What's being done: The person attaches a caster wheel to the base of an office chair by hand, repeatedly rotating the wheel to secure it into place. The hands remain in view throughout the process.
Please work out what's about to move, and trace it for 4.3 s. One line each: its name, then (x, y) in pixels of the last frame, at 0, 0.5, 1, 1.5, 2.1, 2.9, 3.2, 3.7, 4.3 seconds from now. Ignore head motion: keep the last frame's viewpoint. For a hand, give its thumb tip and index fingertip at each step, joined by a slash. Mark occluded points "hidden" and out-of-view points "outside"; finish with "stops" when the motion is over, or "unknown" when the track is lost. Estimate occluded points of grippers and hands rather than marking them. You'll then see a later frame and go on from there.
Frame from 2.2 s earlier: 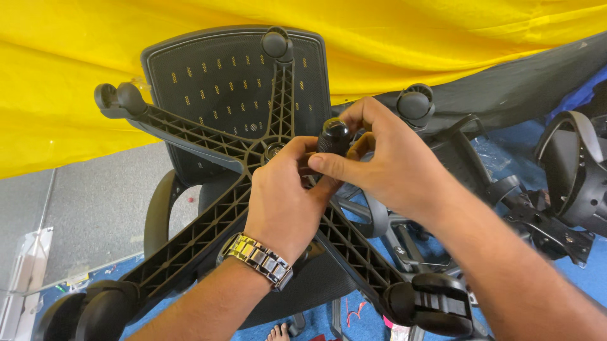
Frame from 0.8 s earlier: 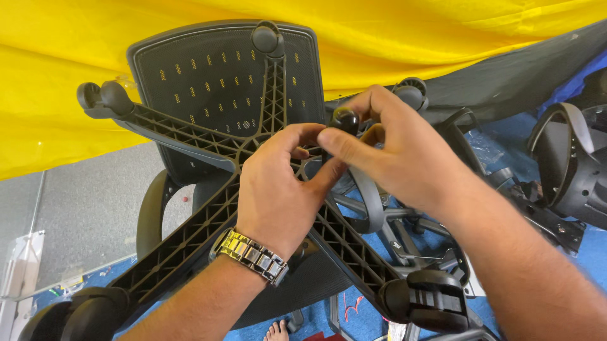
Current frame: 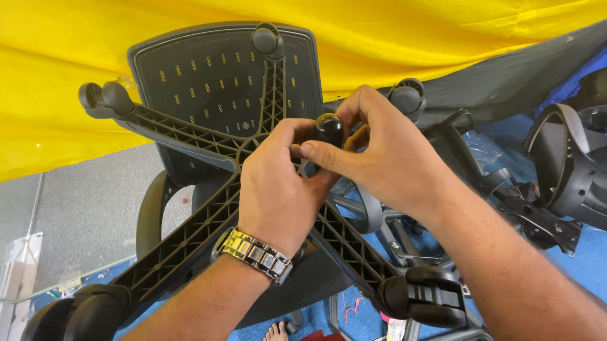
black-handled screwdriver: (326, 134) (332, 130) (327, 133) (331, 120) (337, 126) (340, 133) (336, 136) (343, 139) (344, 142)
left hand: (336, 162)/(315, 130) (340, 161)/(318, 128) (338, 158)/(326, 125) (342, 139)/(325, 111) (349, 151)/(330, 122) (351, 173)/(330, 134) (351, 169)/(333, 136) (354, 171)/(344, 137) (353, 179)/(340, 147)
right hand: (310, 150)/(340, 126) (317, 144)/(335, 114) (312, 148)/(326, 109) (334, 131)/(333, 105) (335, 138)/(335, 111) (324, 154)/(345, 129) (332, 153)/(330, 125) (335, 154)/(338, 127) (332, 158)/(354, 128)

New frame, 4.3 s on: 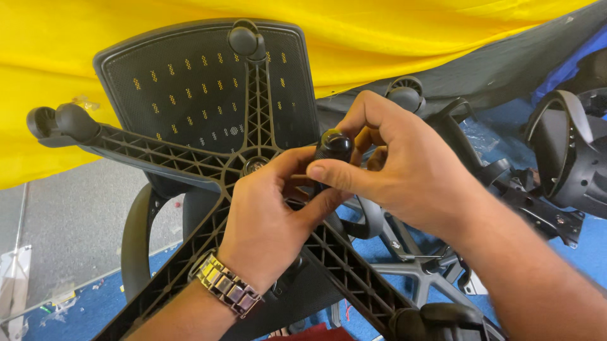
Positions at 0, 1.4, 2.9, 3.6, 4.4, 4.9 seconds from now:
black-handled screwdriver: (333, 153) (382, 133) (365, 154) (374, 155) (363, 156) (366, 156)
left hand: (343, 193)/(329, 158) (380, 186)/(381, 146) (370, 189)/(365, 159) (389, 200)/(364, 146) (373, 190)/(369, 157) (376, 187)/(373, 144)
right hand: (321, 171)/(343, 138) (385, 137)/(388, 114) (364, 174)/(360, 132) (349, 169)/(377, 141) (363, 178)/(363, 143) (354, 173)/(358, 137)

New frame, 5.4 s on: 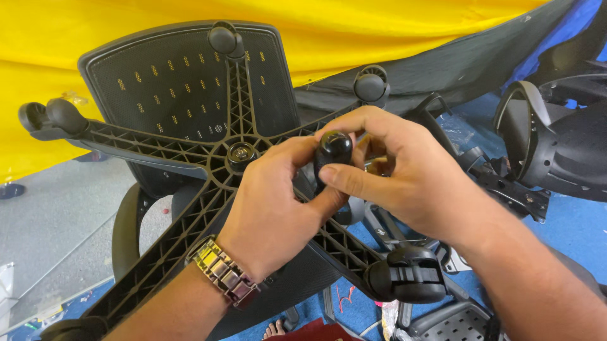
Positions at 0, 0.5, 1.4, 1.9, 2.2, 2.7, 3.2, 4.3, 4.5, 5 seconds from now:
black-handled screwdriver: (332, 156) (336, 156) (351, 157) (354, 157) (348, 152) (347, 141) (347, 143) (331, 142) (335, 140) (331, 145)
left hand: (347, 183)/(340, 147) (343, 194)/(330, 141) (353, 184)/(345, 155) (356, 186)/(348, 157) (356, 185)/(342, 140) (354, 174)/(337, 138) (345, 179)/(333, 143) (346, 174)/(335, 136) (341, 177)/(329, 135) (336, 180)/(320, 142)
right hand: (328, 178)/(329, 144) (320, 176)/(338, 144) (324, 174)/(354, 142) (326, 171)/(351, 145) (332, 169)/(343, 138) (327, 154)/(348, 126) (322, 156)/(339, 133) (327, 159)/(329, 129) (313, 152)/(339, 124) (316, 164)/(337, 135)

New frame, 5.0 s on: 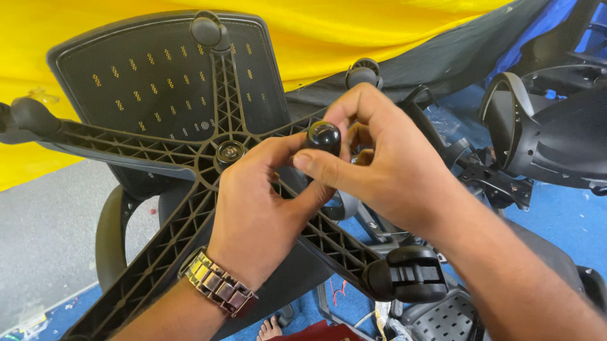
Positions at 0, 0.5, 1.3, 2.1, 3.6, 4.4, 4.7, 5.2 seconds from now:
black-handled screwdriver: (322, 144) (326, 138) (340, 139) (333, 143) (333, 145) (332, 147) stops
left hand: (327, 179)/(311, 140) (330, 172)/(314, 136) (347, 174)/(335, 137) (339, 179)/(331, 146) (358, 197)/(336, 141) (345, 180)/(330, 133) (337, 182)/(325, 144) (342, 180)/(333, 145)
right hand: (307, 164)/(328, 133) (317, 160)/(315, 121) (340, 148)/(336, 115) (322, 167)/(325, 129) (321, 160)/(343, 130) (329, 164)/(332, 131) (341, 167)/(327, 135) (340, 167)/(330, 131)

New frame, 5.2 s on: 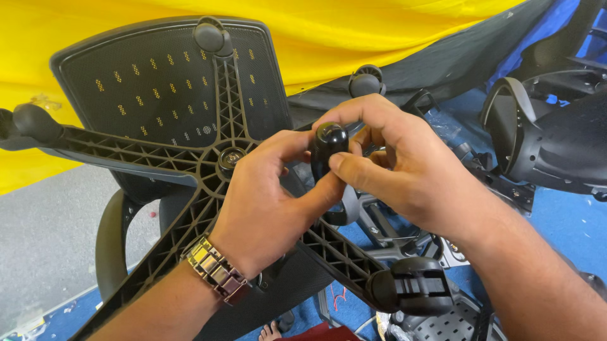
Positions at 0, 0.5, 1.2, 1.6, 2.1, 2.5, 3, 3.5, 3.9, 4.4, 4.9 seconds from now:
left hand: (341, 179)/(333, 145) (340, 176)/(332, 139) (338, 182)/(327, 149) (340, 183)/(325, 145) (340, 180)/(336, 143) (335, 181)/(326, 148) (338, 173)/(321, 141) (330, 179)/(317, 143) (338, 182)/(328, 146) (333, 173)/(307, 124) (337, 181)/(315, 141)
right hand: (340, 167)/(329, 132) (339, 164)/(334, 131) (325, 164)/(337, 131) (317, 167)/(332, 125) (325, 172)/(333, 128) (315, 178)/(327, 137) (324, 161)/(321, 110) (325, 166)/(320, 124) (328, 164)/(323, 126) (327, 161)/(316, 121) (333, 171)/(327, 129)

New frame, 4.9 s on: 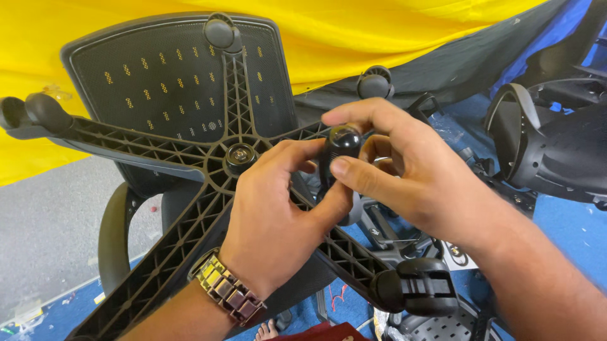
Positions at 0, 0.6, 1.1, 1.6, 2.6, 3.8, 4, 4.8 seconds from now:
black-handled screwdriver: (340, 152) (338, 148) (355, 134) (342, 135) (351, 142) (364, 139) (356, 143) (356, 149)
left hand: (344, 183)/(323, 143) (352, 187)/(331, 144) (356, 179)/(329, 141) (351, 174)/(331, 148) (356, 177)/(340, 145) (359, 173)/(342, 141) (357, 176)/(341, 142) (367, 183)/(354, 146)
right hand: (341, 173)/(336, 132) (339, 171)/(339, 143) (335, 156)/(354, 123) (332, 160)/(340, 127) (348, 166)/(337, 125) (349, 163)/(366, 131) (351, 165)/(346, 134) (354, 175)/(348, 136)

